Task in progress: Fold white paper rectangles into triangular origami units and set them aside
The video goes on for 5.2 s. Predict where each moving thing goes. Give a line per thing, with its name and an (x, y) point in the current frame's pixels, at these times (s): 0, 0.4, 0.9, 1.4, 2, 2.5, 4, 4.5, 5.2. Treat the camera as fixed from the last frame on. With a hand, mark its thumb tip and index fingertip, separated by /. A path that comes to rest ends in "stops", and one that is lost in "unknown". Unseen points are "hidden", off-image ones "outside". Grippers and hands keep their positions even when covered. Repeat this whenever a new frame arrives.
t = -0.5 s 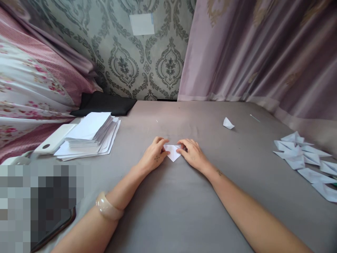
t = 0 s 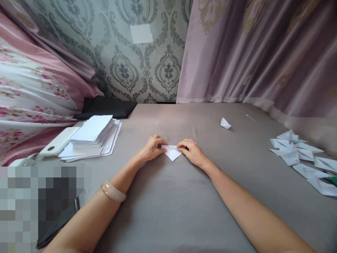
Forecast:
left hand: (166, 150)/(168, 146) (167, 148)/(168, 148) (167, 148)/(168, 150) (162, 150)/(168, 151) (172, 156)/(167, 156) (166, 156)/(164, 157) (167, 147)/(165, 147) (165, 152)/(164, 155) (166, 150)/(163, 153)
right hand: (179, 149)/(177, 149) (178, 150)/(176, 150) (179, 149)/(177, 151) (181, 152)/(177, 155) (177, 153)/(174, 150) (176, 155)/(176, 151) (182, 146)/(180, 146) (183, 151)/(181, 154) (182, 149)/(186, 154)

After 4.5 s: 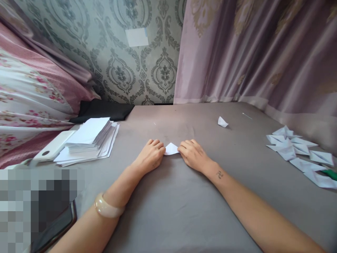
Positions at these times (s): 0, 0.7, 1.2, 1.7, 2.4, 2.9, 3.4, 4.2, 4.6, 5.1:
white folded paper: (172, 149) (172, 148) (171, 148) (171, 148) (172, 149) (170, 148) (171, 148) (173, 142) (177, 147) (171, 151)
left hand: (164, 152)/(163, 155) (164, 150)/(161, 154) (164, 149)/(158, 156) (164, 150)/(159, 156) (162, 150)/(168, 148) (167, 162)/(170, 162) (164, 162)/(168, 160) (170, 142)/(171, 145) (176, 146)/(176, 149) (168, 142)/(172, 143)
right hand: (182, 150)/(180, 154) (181, 148)/(184, 154) (181, 149)/(185, 154) (180, 148)/(186, 154) (181, 148)/(180, 148) (173, 158)/(168, 150) (177, 156)/(177, 152) (192, 134)/(186, 136) (179, 143)/(180, 140) (176, 151)/(171, 142)

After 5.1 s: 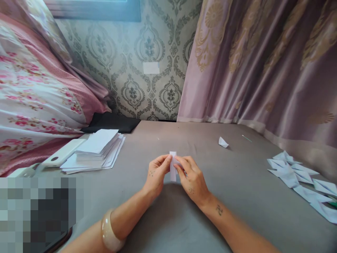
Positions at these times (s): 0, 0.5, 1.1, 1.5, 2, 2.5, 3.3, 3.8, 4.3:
left hand: (172, 157)/(175, 158) (177, 161)/(177, 155) (179, 164)/(182, 156) (178, 164)/(181, 155) (178, 164)/(179, 156) (178, 166)/(180, 157) (178, 167)/(177, 155) (179, 165)/(178, 162) (181, 165)/(181, 160)
right hand: (179, 166)/(174, 158) (178, 166)/(175, 154) (179, 163)/(178, 162) (180, 162)/(178, 163) (182, 164)/(176, 155) (181, 161)/(177, 158) (181, 160)/(179, 161) stops

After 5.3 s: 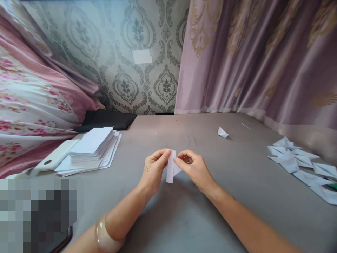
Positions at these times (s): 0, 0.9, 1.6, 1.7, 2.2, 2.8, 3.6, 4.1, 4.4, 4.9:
white folded paper: (172, 167) (175, 168) (174, 170) (173, 170) (174, 170) (175, 173) (184, 168) (188, 168) (176, 152) (177, 159)
left hand: (171, 151)/(172, 153) (173, 155)/(174, 156) (172, 155)/(173, 158) (172, 154)/(174, 156) (173, 154)/(174, 156) (176, 157)/(175, 160) (173, 160)/(178, 153) (179, 167)/(184, 164) (176, 157)/(176, 158) (178, 158)/(178, 153)
right hand: (175, 158)/(177, 159) (174, 158)/(173, 153) (178, 162)/(168, 152) (179, 164)/(168, 152) (180, 153)/(172, 154) (175, 158)/(175, 162) (182, 156)/(182, 158) (180, 161)/(181, 163) (184, 148)/(185, 149) (181, 156)/(179, 158)

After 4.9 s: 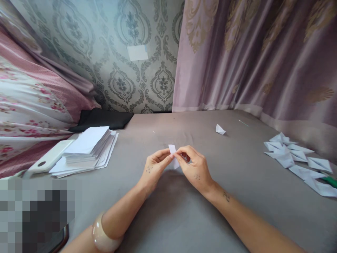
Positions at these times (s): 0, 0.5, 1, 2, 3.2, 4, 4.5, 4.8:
white folded paper: (174, 157) (173, 159) (173, 160) (174, 165) (173, 158) (171, 154) (171, 156) (175, 159)
left hand: (175, 156)/(175, 151) (170, 152)/(172, 151) (173, 155)/(174, 149) (176, 158)/(177, 151) (174, 157)/(174, 151) (169, 152)/(168, 155) (168, 152)/(172, 155) (172, 154)/(173, 152)
right hand: (178, 154)/(177, 156) (176, 158)/(170, 152) (176, 158)/(169, 146) (177, 153)/(173, 152) (175, 157)/(172, 154) (176, 162)/(168, 155) (176, 158)/(169, 157) (177, 154)/(172, 155)

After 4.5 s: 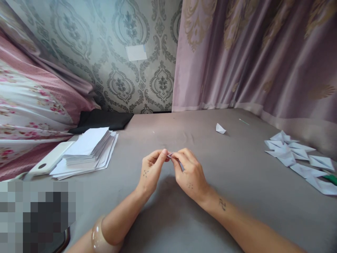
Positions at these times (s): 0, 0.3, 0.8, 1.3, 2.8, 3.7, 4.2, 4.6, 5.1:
white folded paper: (171, 157) (175, 160) (172, 162) (173, 167) (168, 169) (172, 171) (174, 169) (181, 163) (179, 164)
left hand: (168, 152)/(172, 156) (172, 154)/(173, 152) (170, 152)/(170, 153) (170, 153)/(171, 154) (169, 154)/(170, 154) (173, 156)/(172, 158) (172, 156)/(172, 155) (179, 163)/(179, 162) (179, 164)/(177, 161)
right hand: (176, 159)/(170, 158) (177, 154)/(172, 156) (174, 156)/(172, 160) (170, 156)/(170, 155) (176, 165)/(165, 150) (170, 157)/(171, 160) (175, 159)/(174, 159) (182, 153)/(180, 153) (180, 155)/(179, 155)

